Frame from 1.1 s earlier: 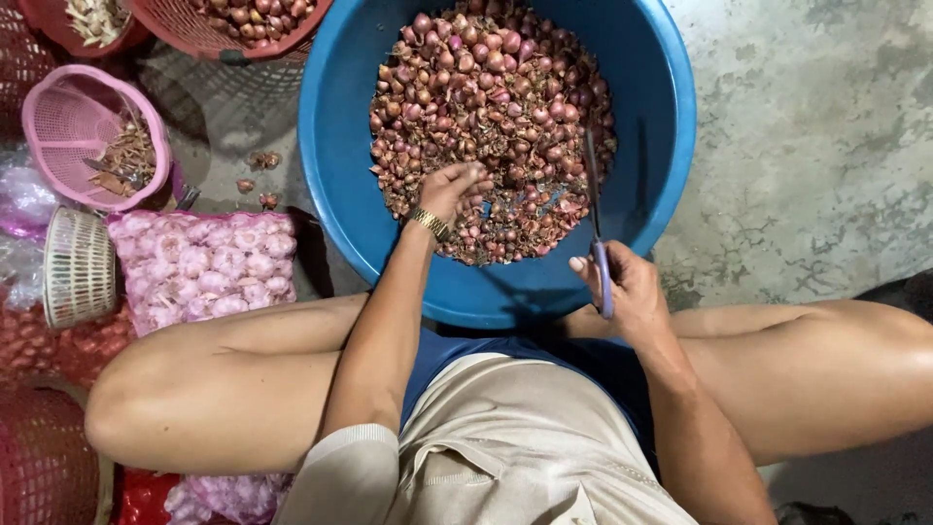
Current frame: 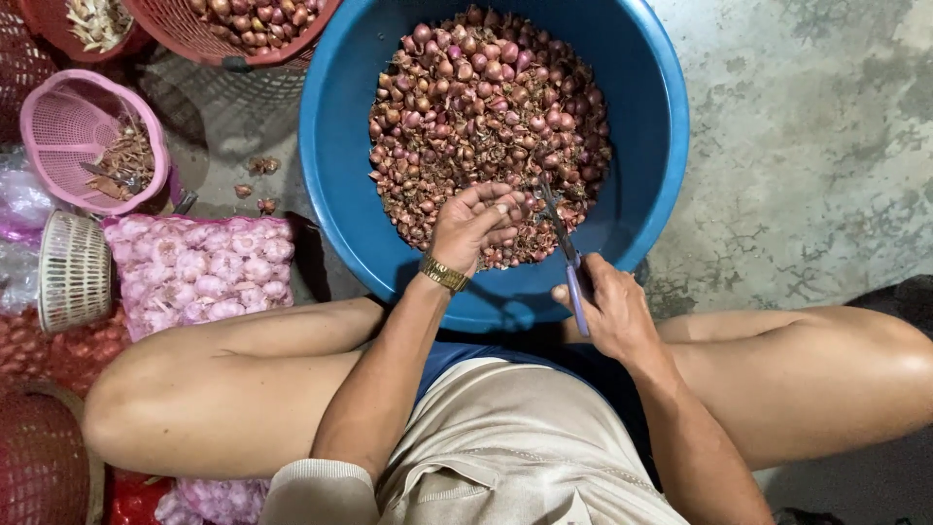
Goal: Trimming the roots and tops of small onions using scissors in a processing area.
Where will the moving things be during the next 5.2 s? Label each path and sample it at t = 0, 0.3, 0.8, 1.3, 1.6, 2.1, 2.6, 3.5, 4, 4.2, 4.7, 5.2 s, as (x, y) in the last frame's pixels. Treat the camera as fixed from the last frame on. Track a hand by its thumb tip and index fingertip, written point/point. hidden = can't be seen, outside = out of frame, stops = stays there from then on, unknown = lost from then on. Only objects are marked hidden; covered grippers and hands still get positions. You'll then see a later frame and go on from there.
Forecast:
purple-handled scissors: (569, 257) (552, 260) (560, 266) (600, 235) (611, 240) (610, 237) (600, 240) (560, 264) (572, 259) (572, 264) (563, 260) (562, 265)
small red onion: hidden hidden hidden hidden hidden hidden (487, 194) (518, 221) (517, 214) (502, 195) (521, 199) (526, 215)
left hand: (507, 204)/(506, 188) (523, 209)/(511, 192) (521, 220)/(517, 209) (411, 60)/(403, 57) (504, 235)/(509, 210) (493, 211)/(492, 189) (496, 199)/(499, 191) (522, 233)/(516, 232) (512, 211)/(515, 201) (499, 197)/(508, 178) (509, 210)/(513, 191) (524, 219)/(520, 203)
right hand: (550, 291)/(581, 292) (535, 303)/(577, 277) (549, 286)/(574, 310) (585, 260)/(588, 280) (599, 255)/(598, 285) (594, 256)/(600, 288) (569, 270)/(583, 287) (550, 285)/(575, 296) (562, 284)/(586, 301) (557, 289)/(583, 294) (541, 300)/(574, 279) (550, 288)/(575, 307)

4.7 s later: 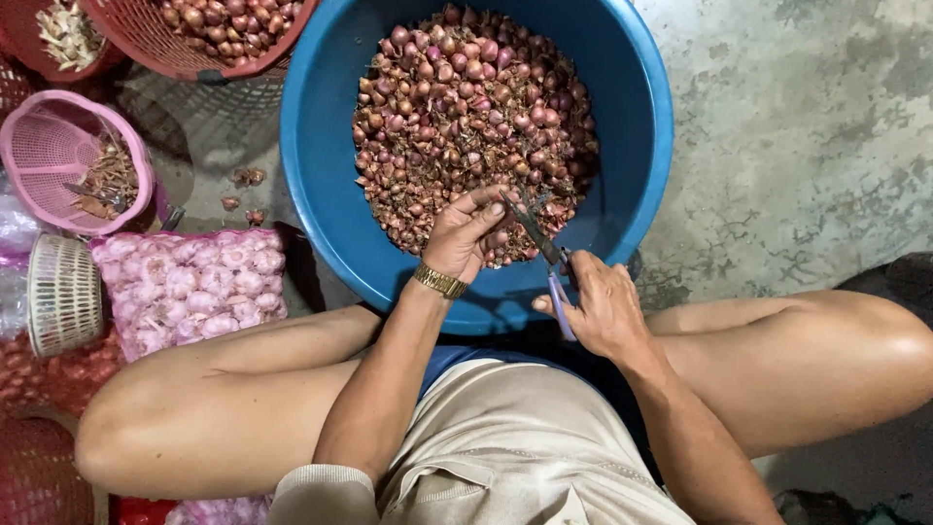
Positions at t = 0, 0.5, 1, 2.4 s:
purple-handled scissors: (551, 260) (551, 265) (593, 237) (551, 259)
left hand: (496, 211)/(499, 192) (511, 219)/(506, 204) (415, 93)/(418, 92) (506, 215)/(501, 181)
right hand: (530, 301)/(564, 278) (540, 288)/(566, 306) (582, 256)/(579, 274) (531, 302)/(568, 278)

